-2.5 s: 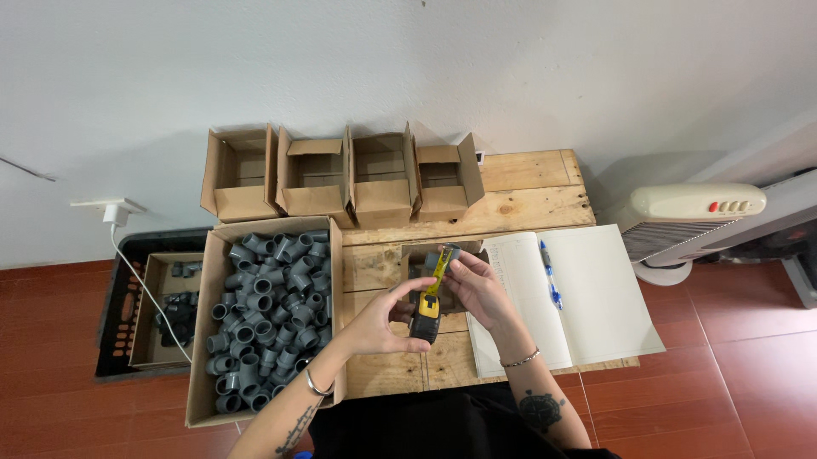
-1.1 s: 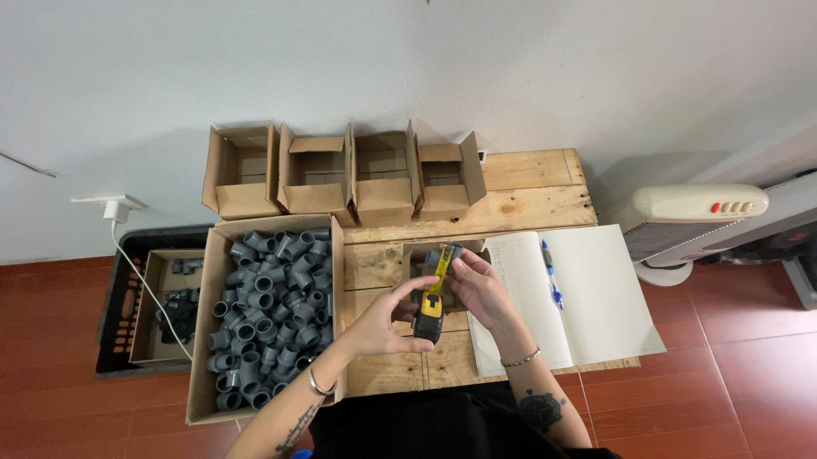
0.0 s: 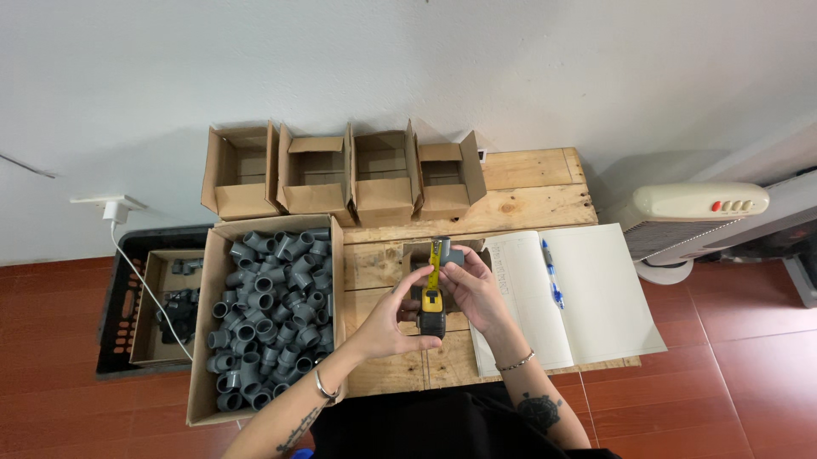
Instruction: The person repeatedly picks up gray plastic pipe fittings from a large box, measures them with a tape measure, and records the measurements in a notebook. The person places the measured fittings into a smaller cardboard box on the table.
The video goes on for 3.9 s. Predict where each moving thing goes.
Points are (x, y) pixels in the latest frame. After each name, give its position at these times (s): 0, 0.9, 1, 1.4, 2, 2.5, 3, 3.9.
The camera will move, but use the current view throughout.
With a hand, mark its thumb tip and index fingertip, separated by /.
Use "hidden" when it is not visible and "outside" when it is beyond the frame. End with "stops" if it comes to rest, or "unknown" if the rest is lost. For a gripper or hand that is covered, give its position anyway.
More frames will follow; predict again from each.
left hand: (440, 347)/(433, 269) (440, 347)/(433, 269) (440, 348)/(432, 269) (439, 357)/(436, 274) stops
right hand: (448, 266)/(451, 250) (448, 265)/(451, 249) (448, 265)/(451, 250) (469, 252)/(447, 245) (472, 250)/(449, 251) (471, 250)/(452, 257) (471, 249)/(452, 257) (449, 262)/(447, 243)

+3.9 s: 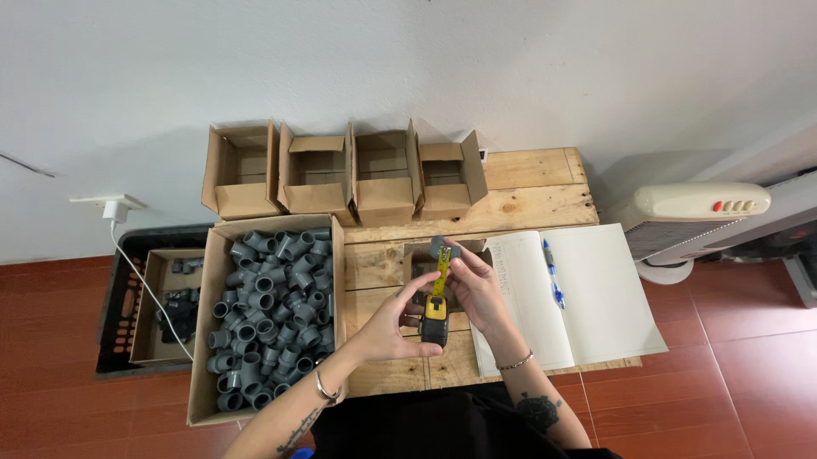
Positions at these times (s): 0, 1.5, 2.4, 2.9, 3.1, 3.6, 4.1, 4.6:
yellow and black tape measure: (435, 317) (400, 288) (384, 305) hidden hidden hidden hidden hidden
gray plastic elbow fitting: (443, 249) (461, 253) (436, 272) (431, 293) stops
left hand: (442, 358)/(439, 275) (411, 323)/(413, 272) (394, 324)/(378, 302) (407, 304)/(402, 259) (407, 304)/(402, 259) (411, 304)/(404, 262) (410, 299)/(403, 261) (407, 294)/(400, 265)
right hand: (450, 261)/(448, 242) (479, 249)/(463, 245) (446, 270)/(443, 256) (424, 286)/(428, 279) (430, 290)/(429, 291) (507, 260)/(505, 243) (548, 265)/(543, 240) (544, 245)/(545, 236)

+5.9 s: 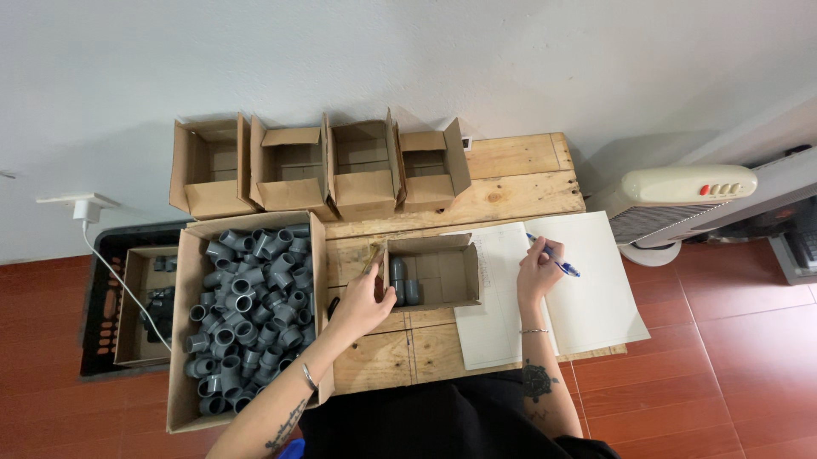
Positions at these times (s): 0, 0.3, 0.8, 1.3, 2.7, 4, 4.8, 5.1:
yellow and black tape measure: hidden hidden hidden hidden (358, 306) (371, 308) (367, 281) (387, 285)
blue ballpoint pen: (553, 256) (547, 252) (543, 252) (549, 255) (540, 266) stops
left hand: (394, 294)/(383, 265) (393, 292)/(384, 263) (394, 293)/(384, 263) (395, 296)/(384, 267) (295, 268)/(288, 256) (383, 284)/(372, 278) (371, 310)/(364, 274) (397, 318)/(384, 254)
right hand: (543, 238)/(539, 242) (537, 238)/(534, 243) (533, 237)/(530, 242) (537, 240)/(534, 246) (531, 271)/(516, 263) (423, 282)/(419, 249) (426, 255)/(423, 230) (421, 260)/(418, 235)

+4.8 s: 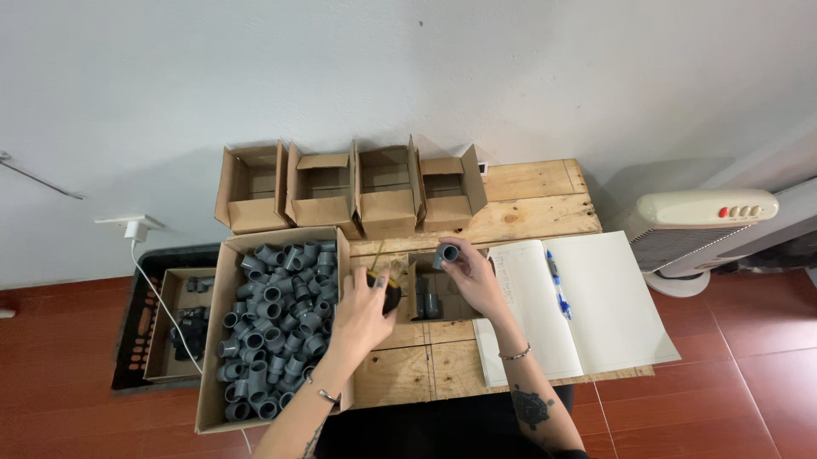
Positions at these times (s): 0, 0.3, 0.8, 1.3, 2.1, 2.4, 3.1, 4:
yellow and black tape measure: (387, 292) (405, 291) (417, 314) stops
left hand: (390, 317)/(384, 282) (415, 318)/(403, 258) (423, 346)/(422, 280) stops

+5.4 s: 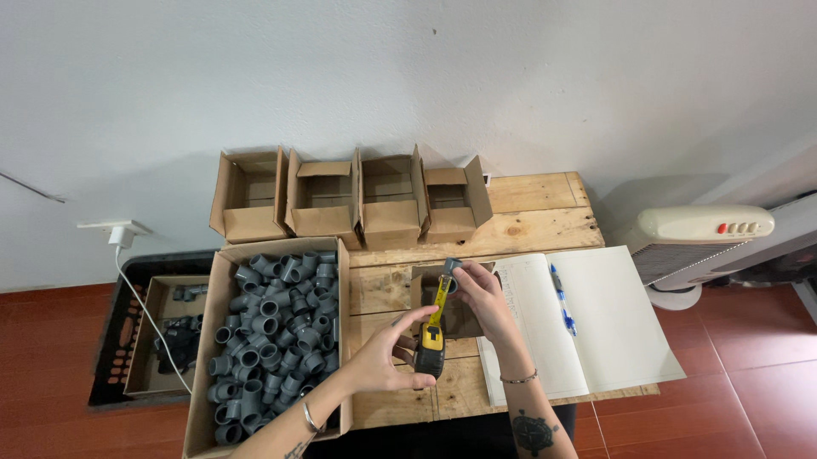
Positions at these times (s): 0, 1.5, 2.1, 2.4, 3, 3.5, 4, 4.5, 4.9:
yellow and black tape measure: (431, 349) (431, 348) (431, 347) (431, 348) (432, 347) (429, 344) (425, 335) stops
gray plastic elbow fitting: (451, 272) (453, 271) (438, 286) (437, 286) (437, 285) (439, 279) stops
left hand: (435, 381)/(438, 309) (436, 381)/(439, 309) (438, 379)/(438, 306) (438, 378)/(438, 305) (438, 379)/(438, 304) (436, 377)/(435, 304) (434, 365)/(424, 295) (435, 367)/(430, 308) (435, 367)/(430, 308)
right hand: (455, 272)/(451, 276) (459, 272)/(446, 258) (447, 288)/(435, 276) (453, 281)/(433, 276) (453, 280)/(436, 279) (454, 278)/(442, 281) (444, 288)/(439, 271) stops

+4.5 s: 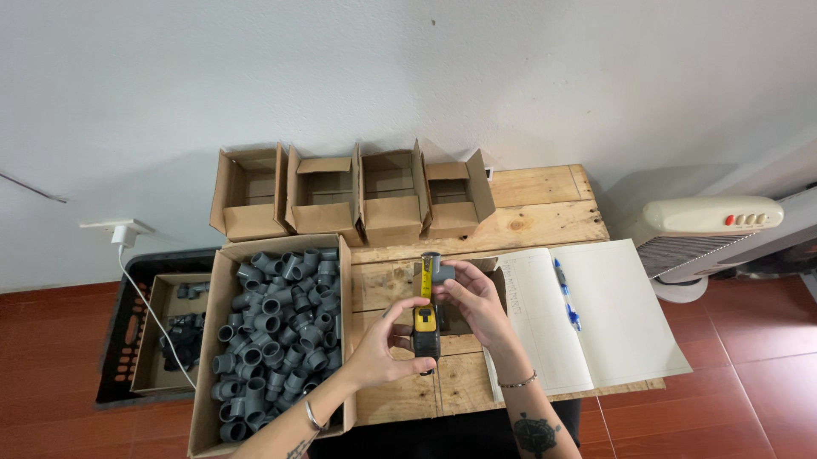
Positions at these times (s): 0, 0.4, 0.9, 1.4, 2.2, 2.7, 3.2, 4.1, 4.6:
yellow and black tape measure: (426, 330) (426, 330) (427, 330) (429, 337) (434, 347) (434, 346) stops
gray plastic elbow fitting: (438, 269) (438, 269) (438, 269) (450, 266) (458, 278) (458, 278) (455, 276) (437, 271) (437, 271)
left hand: (435, 364)/(429, 305) (435, 364)/(429, 304) (434, 364)/(428, 299) (435, 369)/(427, 295) (437, 383)/(438, 306) (438, 382)/(437, 305) (438, 379)/(436, 303) stops
right hand: (446, 283)/(441, 265) (447, 283)/(442, 265) (447, 283)/(442, 265) (466, 269)/(452, 267) (468, 271)/(452, 270) (468, 271)/(452, 271) (468, 270)/(453, 269) (456, 274)/(444, 269) (456, 275)/(441, 268)

